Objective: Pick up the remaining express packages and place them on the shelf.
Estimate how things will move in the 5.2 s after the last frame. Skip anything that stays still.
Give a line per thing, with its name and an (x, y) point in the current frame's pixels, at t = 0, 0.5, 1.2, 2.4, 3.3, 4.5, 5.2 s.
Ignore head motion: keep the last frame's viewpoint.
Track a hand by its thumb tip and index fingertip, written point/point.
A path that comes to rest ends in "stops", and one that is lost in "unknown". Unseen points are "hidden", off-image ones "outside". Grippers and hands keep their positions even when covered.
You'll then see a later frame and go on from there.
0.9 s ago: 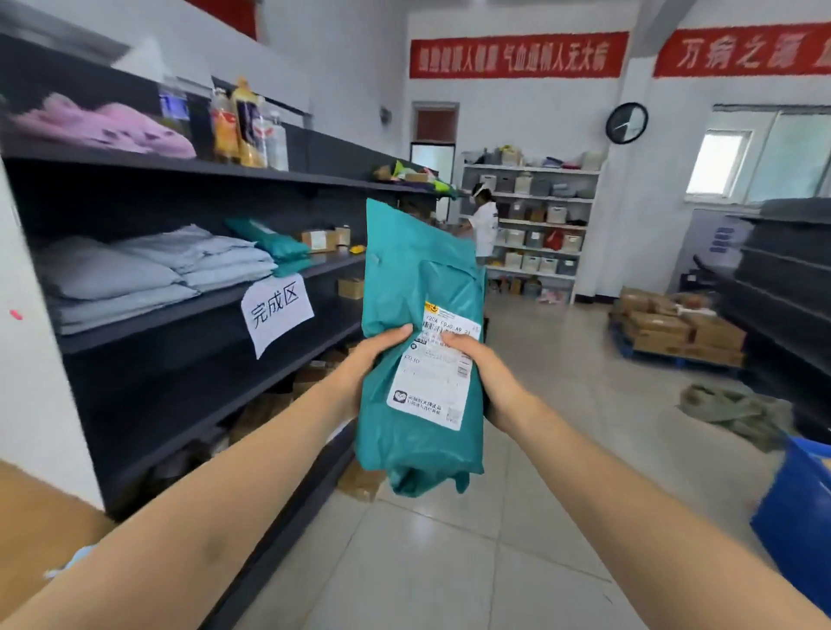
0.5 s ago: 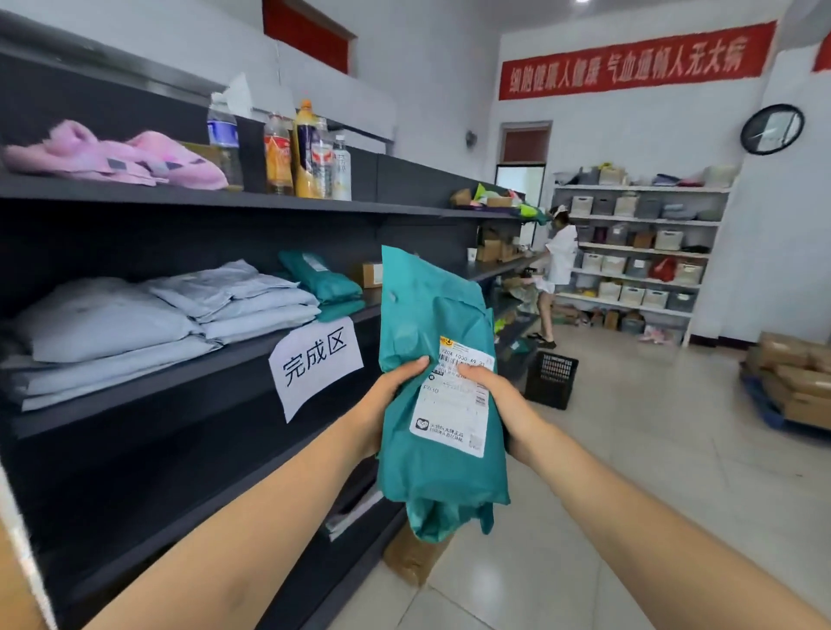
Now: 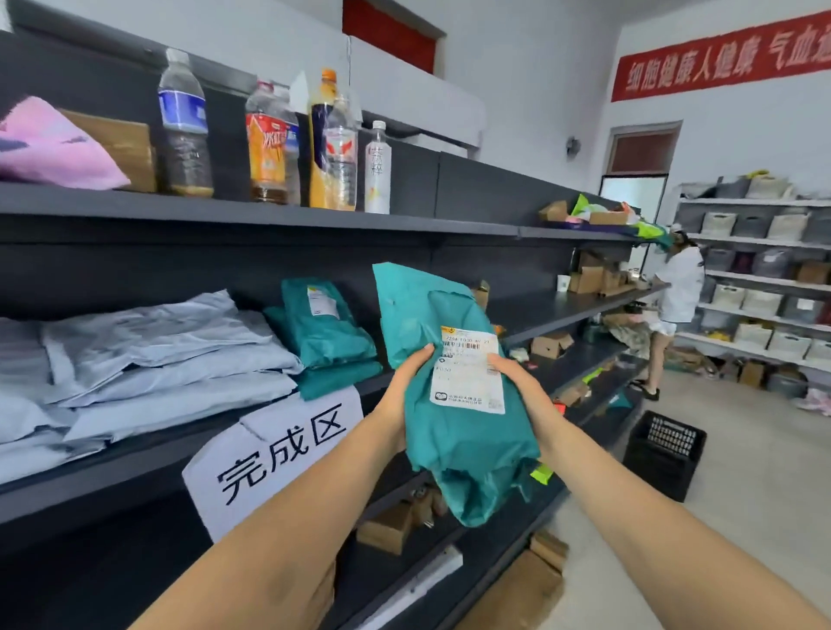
teal mailer package with white label: (454, 387) (395, 310) (369, 308) hidden hidden hidden hidden
left hand: (436, 350)/(467, 363) (382, 281)/(391, 291) (336, 281)/(335, 286) unknown
right hand: (485, 358)/(461, 362) (411, 288)/(398, 296) (381, 283)/(378, 285) unknown

